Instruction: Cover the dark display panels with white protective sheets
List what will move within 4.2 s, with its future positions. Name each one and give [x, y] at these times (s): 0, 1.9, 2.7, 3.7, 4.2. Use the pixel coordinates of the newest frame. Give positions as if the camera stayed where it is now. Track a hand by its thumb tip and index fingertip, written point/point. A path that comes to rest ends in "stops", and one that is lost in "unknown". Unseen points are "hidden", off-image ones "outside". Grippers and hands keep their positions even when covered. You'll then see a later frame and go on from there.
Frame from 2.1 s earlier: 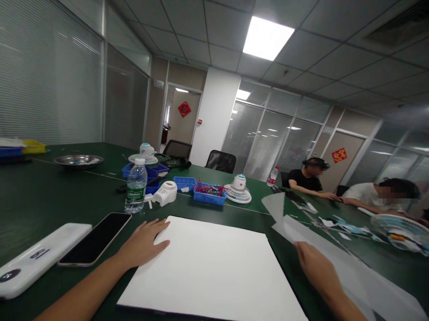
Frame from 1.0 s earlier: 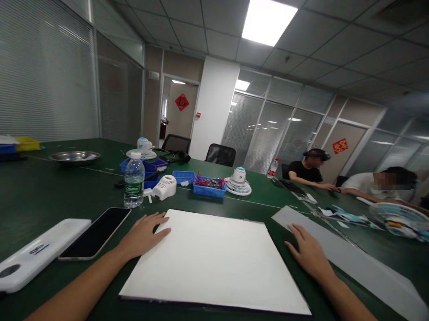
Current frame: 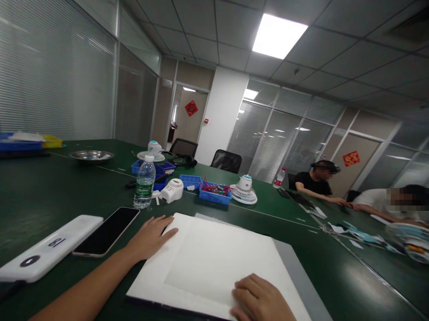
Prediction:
dark display panel: hidden [220, 267] [227, 262] [302, 267] [345, 269]
opaque white sheet: [218, 266] [226, 251] [230, 253] hidden hidden
translucent sheet: [241, 267] [224, 250] [226, 257] hidden hidden
left hand: [177, 230]/[176, 219] [169, 231]/[178, 222] [177, 238]/[184, 225] [176, 234]/[181, 220] [174, 234]/[180, 219]

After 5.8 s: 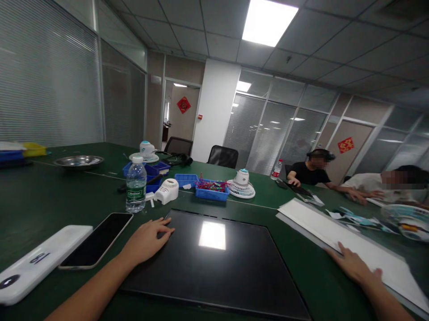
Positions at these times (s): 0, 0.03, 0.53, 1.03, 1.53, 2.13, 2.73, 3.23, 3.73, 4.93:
opaque white sheet: [345, 245] [345, 245] [362, 256] [358, 253] [358, 253] [358, 253] [364, 260] [357, 256] [357, 256] [227, 260]
translucent sheet: [335, 253] [335, 253] [369, 279] [282, 253] [213, 258] [210, 254] [210, 254] [210, 254] hidden hidden
thin translucent sheets: hidden hidden hidden hidden hidden hidden [348, 267] [231, 258] [216, 258] [216, 258]
left hand: [172, 232]/[175, 231] [172, 232]/[175, 230] [167, 233]/[169, 232] [168, 226]/[171, 221] [169, 238]/[171, 224] [166, 233]/[168, 230] [169, 240]/[171, 224] [168, 231]/[171, 223] [168, 239]/[172, 238] [166, 232]/[168, 221]

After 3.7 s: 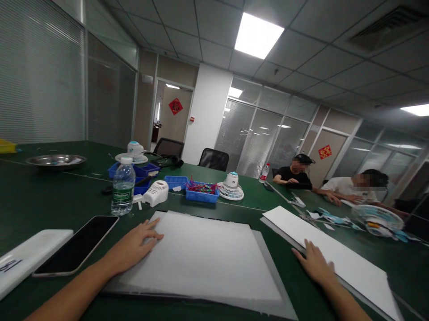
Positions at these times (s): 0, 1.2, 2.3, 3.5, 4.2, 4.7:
opaque white sheet: [325, 250] [214, 256] [199, 254] [199, 254] [199, 254] [205, 256]
translucent sheet: hidden [317, 257] [317, 257] [213, 255] [201, 253] [206, 256]
left hand: [157, 240]/[161, 239] [156, 233]/[158, 223] [153, 244]/[156, 227] [156, 242]/[158, 226] [152, 240]/[159, 226] [157, 241]/[162, 230]
right hand: [293, 248]/[303, 240] [231, 300]/[231, 286] [288, 252]/[292, 251] [238, 305]/[227, 273] [231, 319]/[220, 281] [234, 315]/[224, 281]

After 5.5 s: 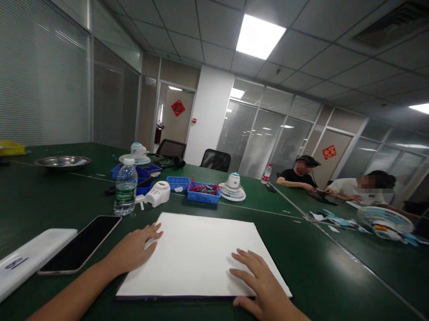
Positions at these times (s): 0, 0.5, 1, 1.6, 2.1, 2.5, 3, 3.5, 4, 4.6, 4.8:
dark display panel: hidden [210, 258] [214, 252] [222, 250] [262, 241] [287, 249] [303, 238] [303, 239] [304, 240] [284, 251] [250, 273]
opaque white sheet: [206, 254] [210, 250] [214, 244] [222, 244] [255, 232] [287, 221] [306, 217] [305, 214] [303, 211] [299, 221] [299, 221]
translucent sheet: [206, 254] [210, 250] [214, 244] [222, 244] [256, 232] hidden hidden hidden hidden hidden hidden
left hand: [155, 244]/[163, 232] [154, 239]/[165, 231] [159, 250]/[168, 234] [162, 250]/[174, 237] [158, 234]/[161, 216] [159, 236]/[162, 220] [157, 236]/[161, 222] [156, 236]/[160, 221] [153, 237]/[158, 221] [157, 231]/[160, 220] [154, 221]/[158, 219]
right hand: [237, 302]/[232, 272] [242, 304]/[235, 301] [264, 275]/[257, 279] [264, 269]/[260, 266] [289, 253]/[281, 244] [323, 247]/[319, 237] [334, 238]/[332, 235] unknown

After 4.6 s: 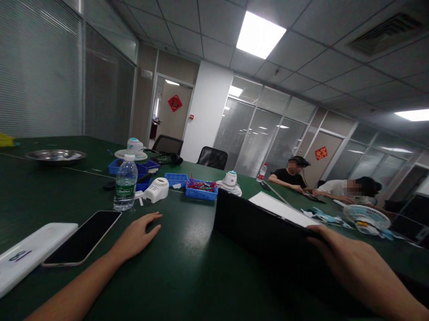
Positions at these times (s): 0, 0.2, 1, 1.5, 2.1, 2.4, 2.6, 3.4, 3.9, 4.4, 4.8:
dark display panel: [278, 243] [251, 261] [202, 287] stops
translucent sheet: hidden [293, 238] [299, 242] [232, 245] [213, 249] [213, 249] [213, 249] [213, 249] [213, 249] hidden hidden
thin translucent sheets: hidden hidden hidden hidden hidden hidden hidden [319, 258] [233, 251] [198, 258] [196, 260]
left hand: [161, 225]/[162, 215] [158, 216]/[161, 214] [167, 233]/[171, 228] [165, 218]/[168, 217] [161, 232]/[166, 219] [162, 230]/[167, 220] [162, 230]/[167, 221] [165, 230]/[167, 223] [163, 220]/[166, 219] [157, 219]/[163, 212] [162, 231]/[165, 217]
right hand: [312, 246]/[306, 234] [283, 301]/[267, 278] [279, 238]/[280, 237] [233, 274]/[231, 275] [274, 227]/[276, 219] [281, 228]/[286, 225] [281, 235]/[288, 236] [297, 246]/[296, 250] [238, 275]/[240, 272] [233, 307]/[224, 287] [275, 243]/[275, 229]

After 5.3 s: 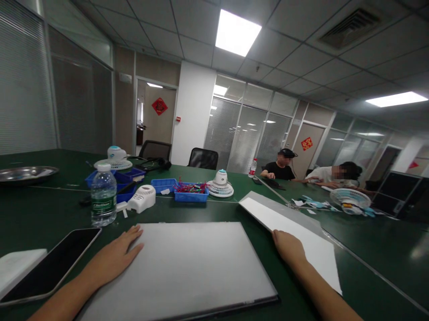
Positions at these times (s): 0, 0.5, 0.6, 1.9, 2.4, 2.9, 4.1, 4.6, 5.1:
dark display panel: [174, 305] [174, 305] hidden hidden hidden hidden hidden [190, 265] [196, 257]
opaque white sheet: [295, 236] [207, 251] [194, 260] [180, 269] [180, 269] [180, 269] [187, 261] [194, 255] [200, 247]
translucent sheet: [292, 218] [292, 218] [292, 218] [288, 229] [177, 264] [165, 267] [176, 260] [187, 252] [194, 246]
left hand: [141, 244]/[141, 230] [138, 235]/[143, 229] [142, 242]/[142, 230] [133, 247]/[143, 231] unknown
right hand: [272, 233]/[275, 240] [222, 286]/[222, 285] [213, 309]/[214, 297] [278, 232]/[281, 240] [227, 288]/[230, 289] [221, 303]/[220, 291] [216, 311]/[207, 301] [241, 278]/[239, 285] [247, 257]/[245, 257]

